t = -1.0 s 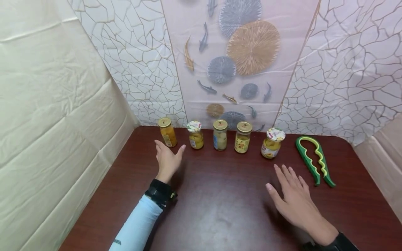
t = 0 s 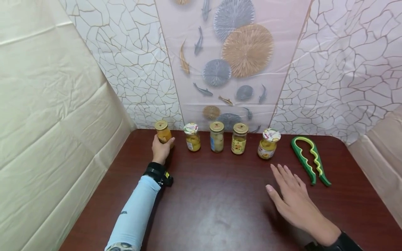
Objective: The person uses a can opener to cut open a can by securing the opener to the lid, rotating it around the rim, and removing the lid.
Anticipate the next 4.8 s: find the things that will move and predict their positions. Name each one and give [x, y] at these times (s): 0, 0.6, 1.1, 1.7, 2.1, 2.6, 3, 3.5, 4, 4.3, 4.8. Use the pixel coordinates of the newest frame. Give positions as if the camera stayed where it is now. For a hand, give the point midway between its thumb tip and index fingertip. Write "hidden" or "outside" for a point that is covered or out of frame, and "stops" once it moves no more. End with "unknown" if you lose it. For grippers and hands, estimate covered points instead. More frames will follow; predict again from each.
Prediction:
glass jar of orange fruit: [164, 135] [163, 139] [170, 148] [185, 167] [189, 168] [198, 172] [201, 173] [202, 175] [202, 175] [202, 175] [205, 176]
gold metal jar lid: [161, 125] [158, 128] [165, 135] [184, 156] [188, 157] [196, 160] [201, 163] [200, 163] [201, 163] [202, 164] [205, 166]
green and yellow jar opener: [310, 160] [310, 160] [310, 160] [310, 160] [310, 160] [308, 154] [307, 154] [308, 155] [308, 150] [306, 142] [281, 138]
left hand: [172, 135] [172, 137] [178, 146] [195, 166] [199, 167] [208, 171] [211, 173] [212, 174] stops
right hand: [271, 174] [283, 169] [287, 166] [288, 167] [298, 164] [307, 165] [312, 168] [312, 167] [318, 161] [316, 155] [294, 157]

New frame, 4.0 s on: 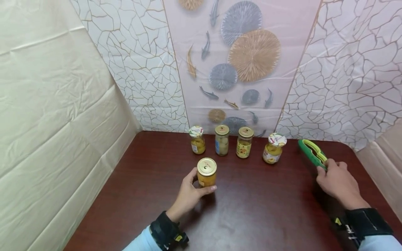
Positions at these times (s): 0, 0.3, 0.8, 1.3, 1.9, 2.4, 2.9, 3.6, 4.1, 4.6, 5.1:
glass jar of orange fruit: [207, 177] [207, 178] [210, 179] [220, 178] [227, 179] [228, 181] [227, 181] [225, 181] [227, 184] [228, 187] [222, 183]
gold metal jar lid: [207, 166] [207, 167] [211, 168] [221, 167] [232, 164] [231, 166] [231, 166] [230, 165] [229, 170] [229, 171] [238, 160]
green and yellow jar opener: [315, 155] [313, 147] [288, 142] [261, 148] [230, 165] [229, 166] [229, 165] [227, 165] [226, 171] [226, 172] [236, 159]
left hand: [217, 176] [217, 177] [219, 177] [228, 178] [237, 176] [237, 177] [237, 177] [235, 175] [235, 180] [235, 183] [230, 183]
right hand: [325, 166] [323, 160] [301, 161] [277, 165] [251, 180] [249, 181] [248, 182] [251, 168] [249, 168] [249, 170] [260, 162]

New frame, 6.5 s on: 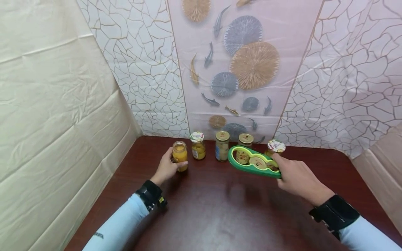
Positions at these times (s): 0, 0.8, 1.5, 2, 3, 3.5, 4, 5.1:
glass jar of orange fruit: [180, 155] [177, 144] stops
gold metal jar lid: [258, 163] [256, 164] [255, 167] [259, 167] [259, 171] [243, 173] [244, 172] [221, 171]
green and yellow jar opener: [257, 162] [255, 164] [254, 167] [258, 166] [257, 170] [242, 173] [242, 172] [272, 151]
left hand: [188, 155] [184, 144] [183, 142] [182, 149] [219, 173] [244, 167] [247, 164] [225, 164]
right hand: [277, 167] [275, 169] [274, 172] [278, 171] [277, 174] [263, 174] [261, 173] [289, 156]

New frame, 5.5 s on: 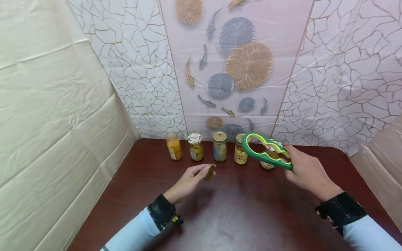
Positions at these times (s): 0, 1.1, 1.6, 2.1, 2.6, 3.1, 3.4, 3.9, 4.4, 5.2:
gold metal jar lid: [210, 172] [176, 173] [174, 173] stops
green and yellow jar opener: [269, 152] [269, 163] [268, 166] [269, 165] [275, 161] stops
left hand: [215, 166] [185, 172] [184, 174] [184, 174] [198, 172] [215, 186] [214, 187] [208, 175] [202, 160] [202, 145]
right hand: [287, 158] [289, 167] [287, 169] [288, 169] [294, 166] stops

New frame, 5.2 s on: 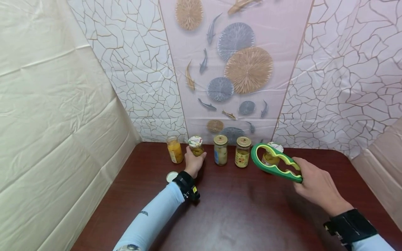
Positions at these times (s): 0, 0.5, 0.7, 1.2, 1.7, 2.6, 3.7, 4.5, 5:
green and yellow jar opener: [278, 163] [277, 163] [276, 162] [275, 163] [266, 161] [235, 162] [232, 165] stops
glass jar of yellow-green fruit: [197, 150] [197, 151] [198, 153] [209, 168] [216, 170] [229, 178] stops
white patterned jar lid: [195, 142] [196, 142] [197, 144] [209, 158] [217, 159] [233, 163] stops
left hand: [202, 148] [202, 148] [203, 150] [213, 164] [223, 166] [238, 170] stops
right hand: [295, 169] [295, 168] [294, 168] [291, 167] [280, 165] [256, 161] [248, 166] [244, 167] [242, 160]

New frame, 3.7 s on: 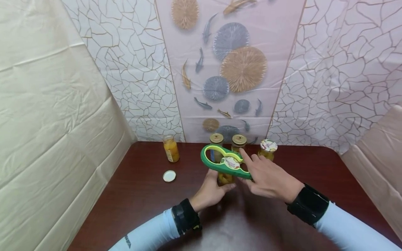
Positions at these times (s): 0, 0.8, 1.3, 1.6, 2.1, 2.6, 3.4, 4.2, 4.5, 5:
green and yellow jar opener: [229, 162] [229, 164] [227, 162] [226, 164] [227, 165] [227, 165] [229, 172] [250, 165] [251, 167] [250, 170]
glass jar of yellow-green fruit: [226, 178] [226, 179] [225, 177] [225, 179] [225, 181] [223, 180] [227, 186] [209, 180] [202, 173] [197, 162]
white patterned jar lid: [231, 162] [232, 164] [230, 163] [231, 165] [231, 167] [229, 166] [231, 172] [252, 165] [253, 167] [252, 170]
left hand: [234, 170] [235, 171] [233, 170] [234, 172] [235, 173] [234, 173] [236, 180] [217, 179] [211, 173] [205, 160]
right hand: [244, 163] [240, 164] [238, 157] [237, 159] [239, 161] [237, 170] [241, 174] [260, 168] [263, 169] [263, 172]

